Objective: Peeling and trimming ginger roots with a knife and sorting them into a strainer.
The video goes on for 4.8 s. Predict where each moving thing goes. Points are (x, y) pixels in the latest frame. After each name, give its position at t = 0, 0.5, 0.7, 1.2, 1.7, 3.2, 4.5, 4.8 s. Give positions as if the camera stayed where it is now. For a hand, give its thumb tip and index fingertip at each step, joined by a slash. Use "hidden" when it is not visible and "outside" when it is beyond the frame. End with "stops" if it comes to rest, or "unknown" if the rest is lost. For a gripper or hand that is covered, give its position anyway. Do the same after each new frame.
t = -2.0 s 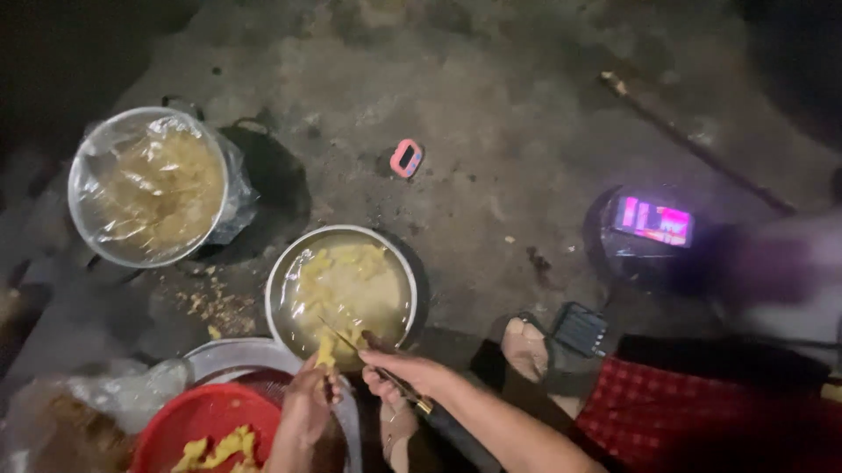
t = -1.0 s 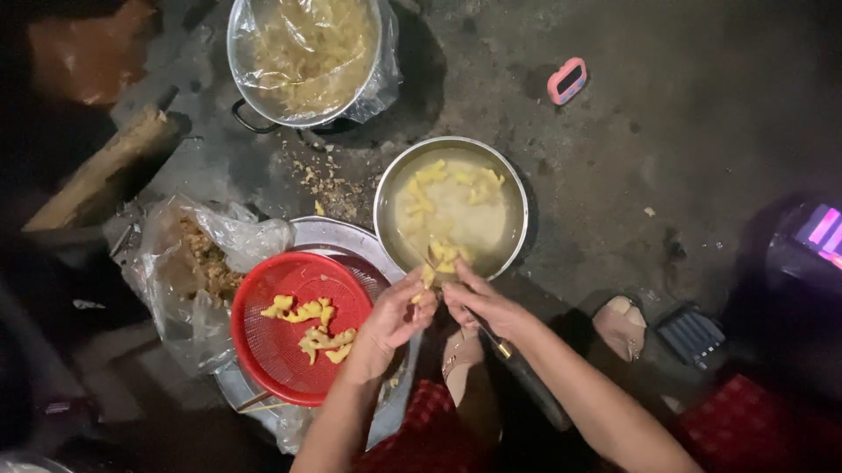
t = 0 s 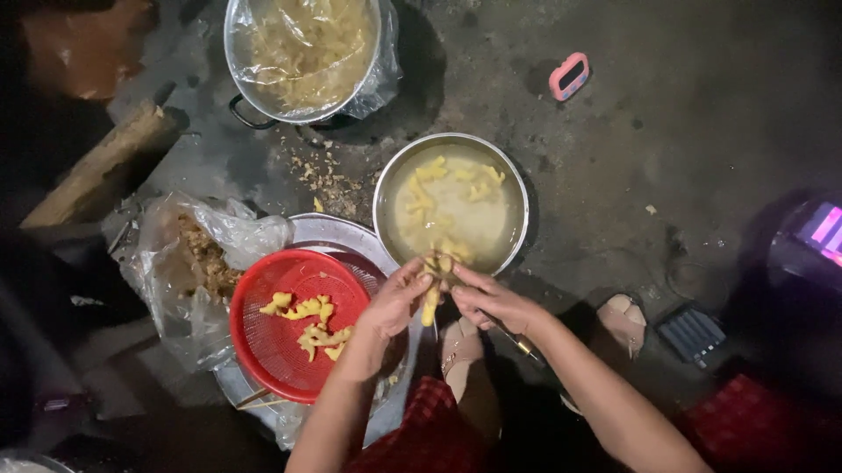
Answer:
black-handled knife: (503, 330) (516, 316) (493, 331) (482, 273) (494, 306) (488, 324) (503, 288) (478, 308)
long knobby ginger root: (433, 292) (429, 268) (429, 264) (404, 274) (400, 278) (430, 259) (436, 256) (429, 277)
left hand: (432, 278)/(437, 258) (438, 280)/(421, 253) (434, 276)/(421, 255) (414, 277)/(399, 258) (396, 263)/(402, 263) (436, 269)/(436, 250) (427, 264)/(428, 242) (440, 281)/(436, 265)
right hand: (453, 291)/(446, 262) (477, 249)/(463, 239) (450, 282)/(449, 254) (463, 228)/(481, 216) (458, 254)/(449, 230) (442, 283)/(451, 236) (472, 265)/(461, 237) (449, 290)/(452, 252)

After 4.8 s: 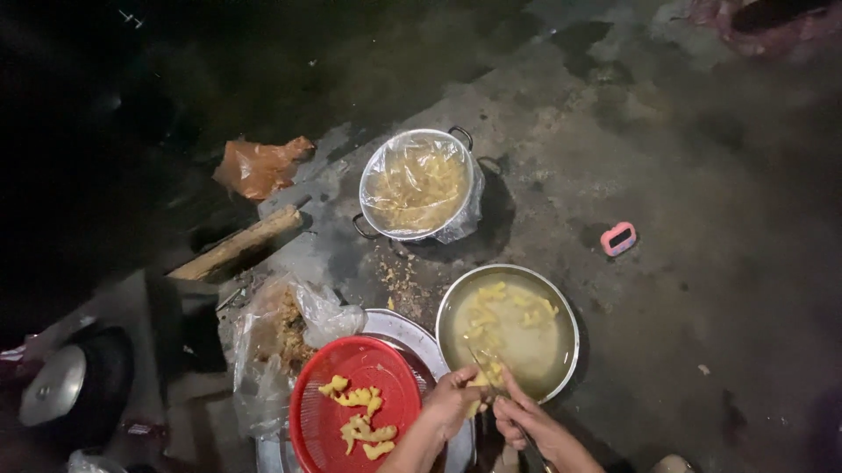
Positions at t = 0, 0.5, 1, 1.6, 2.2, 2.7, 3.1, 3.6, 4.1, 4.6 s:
black-handled knife: (524, 431) (549, 437) (560, 435) (547, 410) (568, 426) (550, 446) (606, 404) (572, 371) (553, 378) (571, 382)
long knobby ginger root: (479, 388) (479, 370) (480, 370) (482, 373) (486, 372) (500, 372) (485, 355) (463, 328) (453, 313) (445, 342)
left hand: (489, 394)/(487, 377) (488, 383)/(477, 355) (487, 389)/(476, 361) (480, 382)/(474, 361) (482, 385)/(477, 362) (497, 364)/(497, 353) (476, 346)/(487, 344) (463, 324)/(459, 312) (444, 322)/(448, 301) (427, 359)/(436, 371)
right hand: (497, 403)/(504, 369) (512, 373)/(512, 400) (534, 367)/(530, 398) (515, 347)/(516, 366) (542, 353)/(536, 384) (510, 384)/(520, 351) (542, 342)/(554, 305) (525, 330)/(520, 310) (513, 338)/(512, 356) (515, 338)/(507, 322)

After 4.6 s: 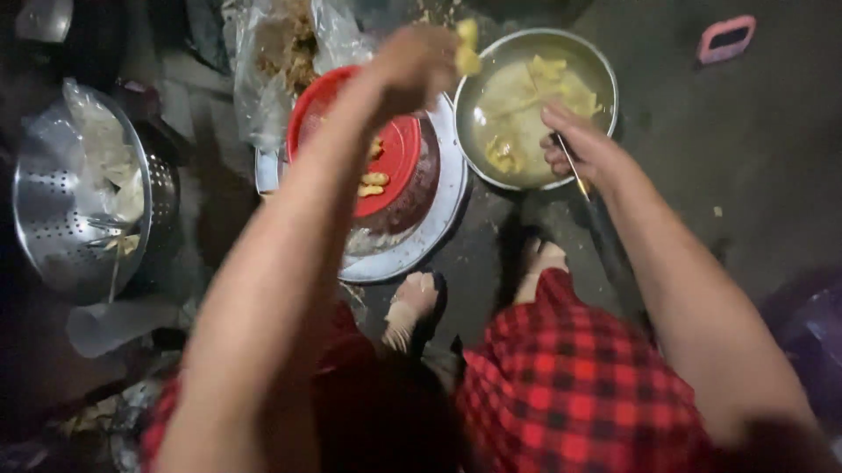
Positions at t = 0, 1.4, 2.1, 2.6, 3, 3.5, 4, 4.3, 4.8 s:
black-handled knife: (576, 177) (581, 179) (566, 218) (549, 227) (536, 228) (541, 216) (544, 218) (555, 216) (573, 197)
long knobby ginger root: (466, 49) (491, 141) (493, 139) (492, 170) (489, 166) (500, 154) (493, 151) (490, 146) (387, 111)
left hand: (439, 67)/(445, 79) (478, 170)/(484, 153) (487, 166)/(484, 148) (497, 175)/(498, 173) (494, 180)/(488, 174) (504, 181)/(500, 182) (492, 179)/(492, 164) (484, 176)/(492, 158) (398, 142)/(396, 136)
right hand: (540, 112)/(538, 99) (570, 104)/(555, 141) (543, 155)/(546, 143) (512, 182)/(525, 158) (511, 177)/(527, 155) (504, 163)/(522, 141) (510, 164)/(525, 140) (514, 166)/(503, 165) (556, 143)/(556, 132)

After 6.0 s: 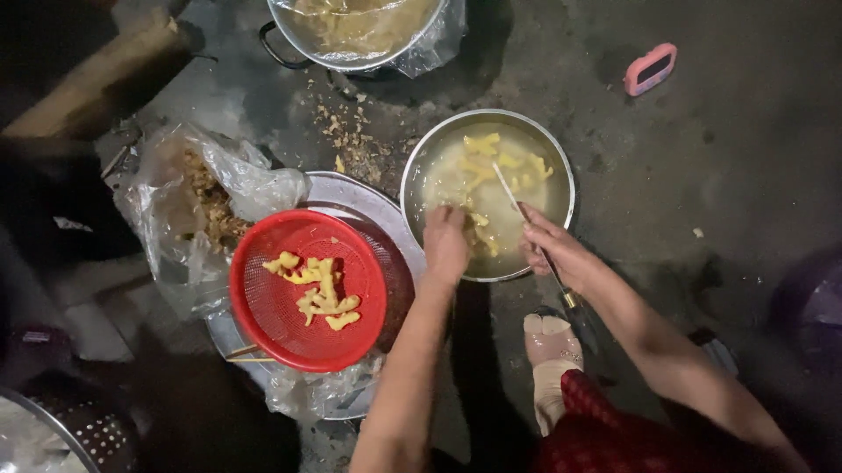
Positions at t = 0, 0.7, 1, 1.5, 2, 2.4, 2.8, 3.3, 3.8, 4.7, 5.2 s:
black-handled knife: (555, 273) (538, 300) (547, 284) (534, 311) (549, 296) (528, 316) (524, 316) (503, 296) (547, 309) (540, 324) (536, 321)
small slender ginger root: hidden (469, 228) (460, 248) (461, 245) (466, 251) (450, 262) (440, 268) (451, 261) (461, 255) (469, 251) (469, 253)
left hand: (467, 230)/(468, 216) (464, 242)/(467, 227) (457, 261)/(455, 238) (465, 266)/(455, 242) (460, 259)/(461, 247) (456, 266)/(449, 253) (455, 267)/(449, 259) (455, 268)/(459, 269) (449, 258)/(455, 251) (461, 269)/(462, 254) (459, 266)/(465, 255)
right hand: (525, 227)/(519, 205) (487, 261)/(485, 217) (504, 246)/(494, 216) (486, 275)/(475, 239) (507, 251)/(488, 228) (475, 294)/(469, 239) (472, 300)/(463, 243) (469, 300)/(465, 247) (509, 258)/(498, 205) (493, 292)/(482, 239) (488, 287)/(470, 242)

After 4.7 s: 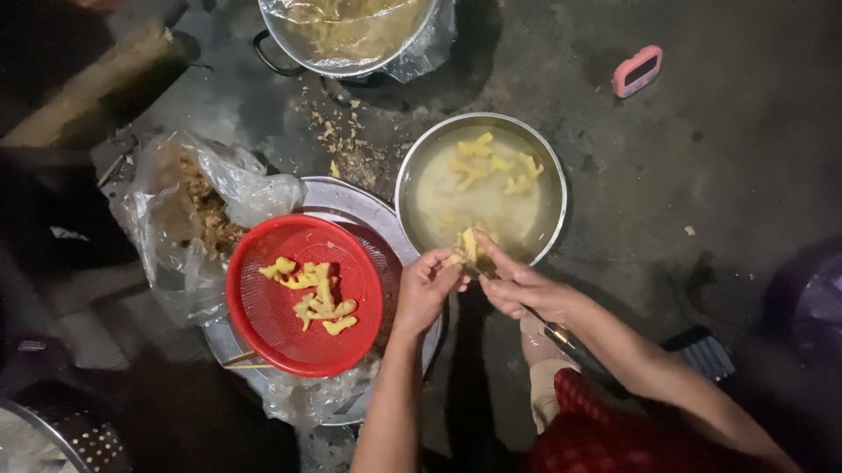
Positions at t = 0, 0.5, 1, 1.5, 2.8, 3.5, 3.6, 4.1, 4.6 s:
black-handled knife: (537, 318) (533, 316) (540, 313) (557, 279) (546, 280) (529, 318) (529, 319) (531, 321) (539, 309)
small slender ginger root: (466, 248) (466, 250) (455, 249) (454, 249) (452, 262) (460, 251) stops
left hand: (458, 266)/(459, 252) (456, 263)/(461, 252) (456, 259)/(449, 247) (448, 261)/(442, 252) (461, 268)/(435, 232) (466, 273)/(456, 240) (460, 274)/(446, 235) (454, 267)/(450, 251) (460, 264)/(445, 248)
right hand: (490, 287)/(478, 236) (485, 283)/(466, 239) (489, 275)/(479, 227) (515, 231)/(504, 205) (510, 238)/(497, 212) (480, 287)/(472, 238) (480, 287)/(469, 241) (481, 285)/(466, 238) (503, 263)/(491, 224)

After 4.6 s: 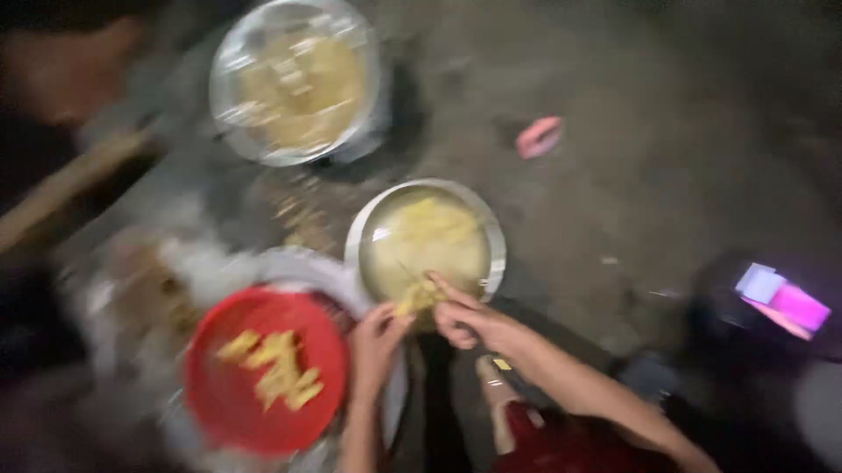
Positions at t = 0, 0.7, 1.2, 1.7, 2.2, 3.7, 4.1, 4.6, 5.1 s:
black-handled knife: (484, 347) (590, 256) (480, 349) (500, 312) (483, 360) (497, 347) (497, 320) (480, 349) (495, 329)
small slender ginger root: (412, 304) (383, 301) (411, 302) (403, 308) (405, 313) (410, 308) (413, 312) (414, 300) (407, 306)
left hand: (413, 317)/(399, 303) (384, 317)/(375, 303) (409, 314)/(398, 305) (403, 321)/(394, 314) (403, 321)/(401, 311) (414, 317)/(407, 314) (410, 320)/(408, 322) (401, 315)/(403, 314) (410, 319)/(396, 303)
right hand: (445, 309)/(433, 275) (598, 194)/(590, 215) (437, 314)/(422, 279) (460, 267)/(447, 261) (432, 336)/(421, 303) (446, 311)/(444, 273) (459, 275)/(459, 298) (436, 326)/(427, 282) (455, 288)/(439, 286)

